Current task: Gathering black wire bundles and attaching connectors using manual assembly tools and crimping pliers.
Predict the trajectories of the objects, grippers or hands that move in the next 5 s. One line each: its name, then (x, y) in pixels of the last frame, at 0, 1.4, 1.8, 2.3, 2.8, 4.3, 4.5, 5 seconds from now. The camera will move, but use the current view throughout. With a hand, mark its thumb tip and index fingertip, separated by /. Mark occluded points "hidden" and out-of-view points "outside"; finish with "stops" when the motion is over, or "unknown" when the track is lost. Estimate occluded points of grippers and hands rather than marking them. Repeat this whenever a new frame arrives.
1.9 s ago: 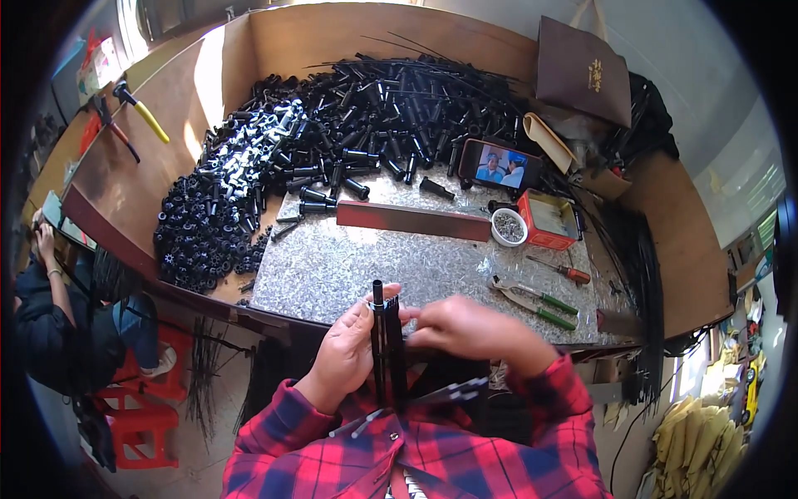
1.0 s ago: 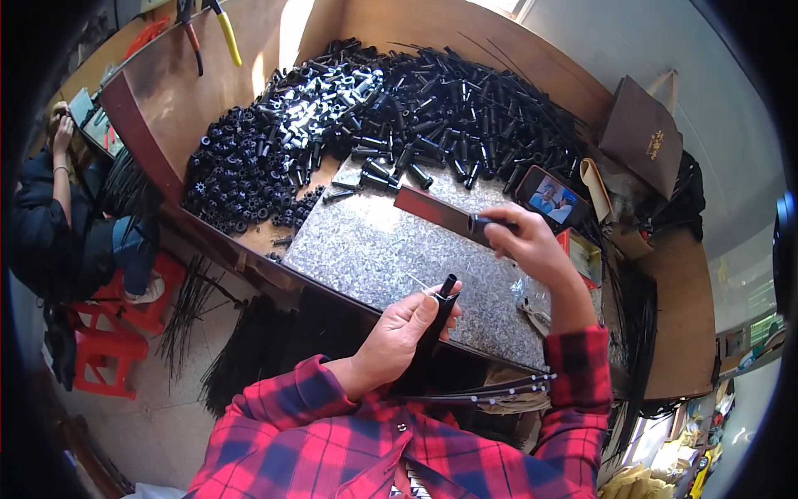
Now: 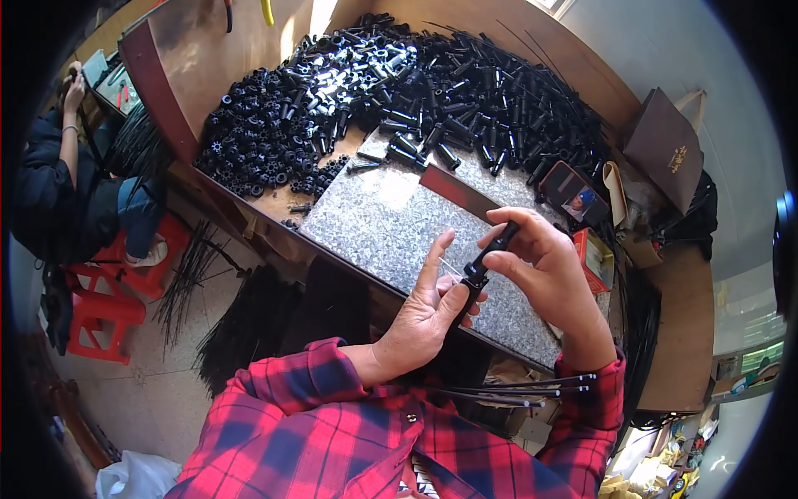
bundle of black wire ribs: (449, 334) (440, 329) (440, 327) (439, 326) (436, 328) (435, 332) stops
black plastic tubular connector: (493, 251) (479, 249) (475, 245) (475, 245) (471, 248) stops
left hand: (464, 286)/(441, 232) (456, 282)/(463, 244) unknown
right hand: (486, 260)/(492, 220) (465, 249)/(487, 236) (465, 245)/(481, 230) (466, 260)/(476, 230) (462, 298)/(467, 264) (454, 295)/(461, 280) (455, 296)/(463, 286) (451, 296)/(454, 268)

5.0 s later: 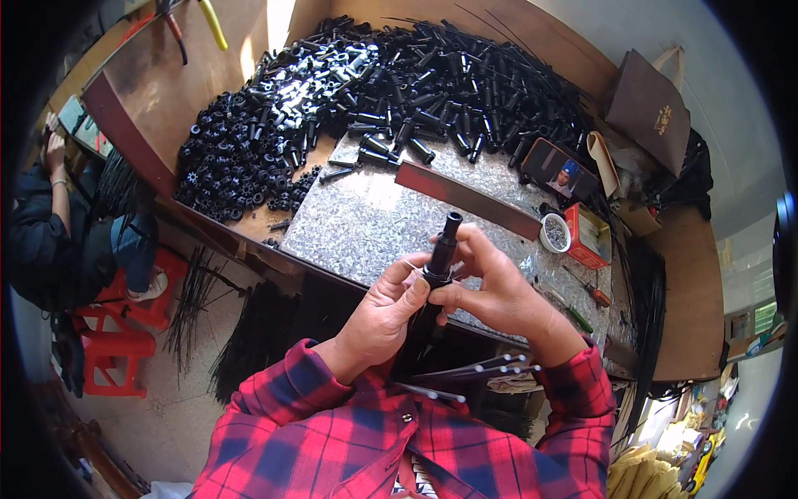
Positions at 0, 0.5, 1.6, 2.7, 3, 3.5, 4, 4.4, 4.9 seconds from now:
bundle of black wire ribs: (420, 337) (420, 330) (415, 333) (418, 337) (422, 337) (421, 337) (415, 330) (411, 330) (375, 302)
black plastic tubular connector: (444, 251) (425, 244) (404, 242) (409, 243) (412, 251) (412, 249) (404, 256) (398, 251) (375, 212)
left hand: (422, 280)/(444, 256) (405, 272)/(430, 260) (398, 275)/(420, 251) (400, 275)/(423, 251) (405, 278)/(439, 267) (405, 279)/(428, 256) (413, 282)/(432, 257) (409, 273)/(429, 254) (345, 258)/(361, 225)
right hand: (436, 295)/(436, 265) (425, 289)/(439, 244) (415, 291)/(421, 303) (418, 290)/(419, 302) (421, 296)/(416, 303) (424, 302)/(414, 306) (421, 305)/(427, 314) (416, 304)/(424, 313) (382, 274)/(396, 278)

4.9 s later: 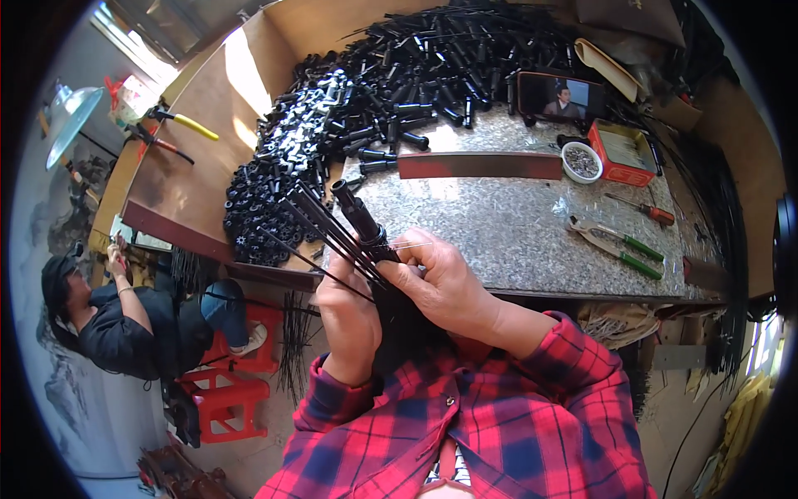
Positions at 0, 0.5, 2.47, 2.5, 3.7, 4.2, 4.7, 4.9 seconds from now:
bundle of black wire ribs: (387, 293) (349, 299) (332, 298) (331, 298) (320, 304) (325, 300) (336, 297) (331, 298)
black plastic tubular connector: (359, 217) (327, 251) (301, 263) (300, 263) (298, 280) (305, 281) (321, 273) (318, 274)
left hand: (343, 264)/(355, 232) (351, 272)/(338, 262) (325, 271)/(306, 249) (328, 272)/(307, 251) (343, 282)/(317, 273) (351, 284)/(326, 273) (365, 279)/(347, 267) (364, 280)/(343, 269)
right hand: (386, 267)/(404, 266) (357, 291)/(379, 282) (348, 284)/(353, 282) (347, 285)/(353, 283) (346, 294)/(354, 288) (357, 297)/(361, 287) (367, 292)/(377, 286) (362, 294)/(373, 290)

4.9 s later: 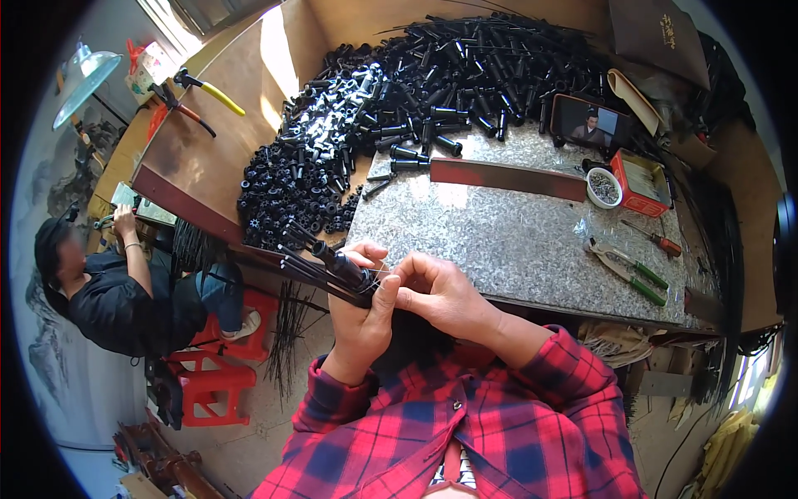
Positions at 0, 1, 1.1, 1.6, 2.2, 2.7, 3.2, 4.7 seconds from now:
bundle of black wire ribs: (355, 294) (352, 296) (357, 296) (360, 287) (367, 284) (384, 282) (391, 292) (399, 291)
black plastic tubular connector: (344, 268) (338, 277) (341, 278) (343, 275) (357, 266) (377, 262) (390, 283) (399, 281)
green-handled pliers: (627, 268) (627, 268) (627, 268) (627, 268) (627, 268) (620, 265) (550, 271) (485, 329)
left hand: (394, 279)/(373, 265) (385, 276)/(367, 272) (390, 279)/(370, 274) (389, 274)/(380, 269) (407, 272)/(390, 269) (429, 274)/(415, 263) (443, 297)/(421, 274) (458, 323)/(438, 280)
right hand: (387, 293)/(396, 290) (384, 298)/(393, 296) (387, 299)/(397, 295) (450, 278)/(454, 263) (589, 260)/(600, 252) (621, 280)/(631, 272) (572, 284)/(598, 282) (500, 387)/(495, 343)

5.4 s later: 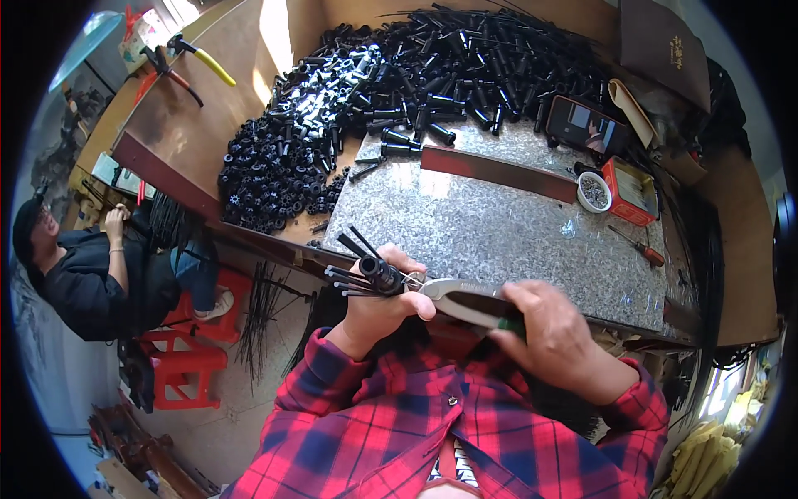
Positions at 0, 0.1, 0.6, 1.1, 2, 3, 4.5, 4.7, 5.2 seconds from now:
bundle of black wire ribs: (377, 282) (378, 284) (383, 272) (385, 280) (399, 288) (364, 282) (371, 277) (373, 272) (369, 270)
black plastic tubular connector: (380, 273) (383, 276) (390, 265) (392, 277) (408, 287) (365, 274) (375, 276) (377, 267) (369, 262)
green-handled pliers: (471, 303) (473, 297) (474, 299) (478, 297) (494, 307) (457, 293) (488, 277) (485, 276) (465, 290)
left hand: (439, 321)/(415, 271) (429, 328)/(417, 274) (439, 324)/(422, 253) (434, 341)/(415, 248) (448, 346)/(423, 269) (402, 310)/(409, 274) (412, 332)/(398, 259) (426, 319)/(398, 255) (423, 279)/(394, 261)
right hand: (498, 335)/(512, 295) (510, 316)/(522, 291) (503, 335)/(503, 287) (511, 324)/(509, 300) (539, 304)/(558, 298) (482, 312)/(489, 298) (537, 263)/(559, 264) (533, 262)/(559, 264) (495, 314)/(520, 303)

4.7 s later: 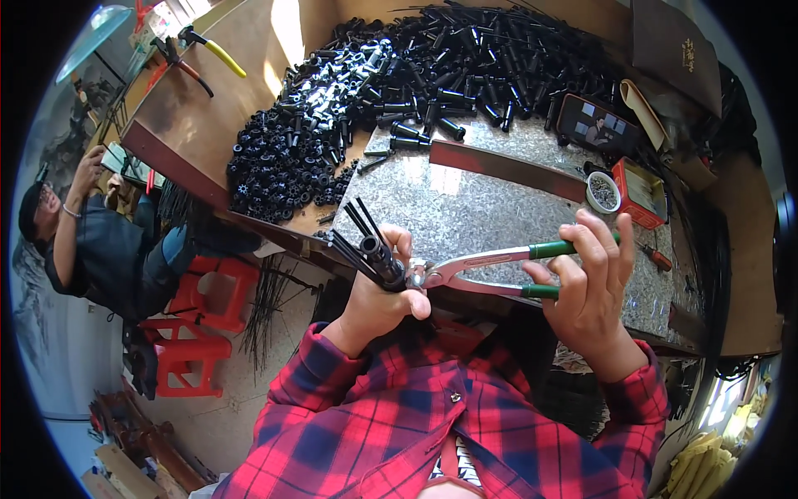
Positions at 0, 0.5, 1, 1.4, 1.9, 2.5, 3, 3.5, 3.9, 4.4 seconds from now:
bundle of black wire ribs: (377, 264) (373, 263) (370, 301) (393, 319) (387, 302) (390, 284) (416, 276) (434, 274) (427, 265) (410, 257)
black plastic tubular connector: (380, 259) (373, 254) (379, 295) (404, 317) (400, 300) (404, 282) (430, 276) (446, 272) (438, 262) (417, 253)
green-handled pliers: (489, 272) (469, 287) (470, 330) (484, 356) (478, 349) (481, 339) (498, 329) (506, 305) (497, 304) (494, 299)
left hand: (428, 314)/(403, 248) (428, 273)/(399, 254) (401, 342)/(409, 276) (433, 366)/(451, 309) (422, 350)/(448, 286) (421, 345)/(448, 281) (447, 337)/(462, 288) (470, 330)/(468, 273) (468, 328)/(462, 267) (463, 309)/(447, 249)
right hand: (539, 260)/(565, 263) (499, 312)/(524, 302) (499, 368)/(512, 342) (515, 404)/(511, 387) (517, 375)/(509, 388) (521, 363)/(510, 381) (539, 359)/(532, 368) (548, 327)/(526, 286) (532, 334)/(514, 304) (507, 323)/(518, 312)

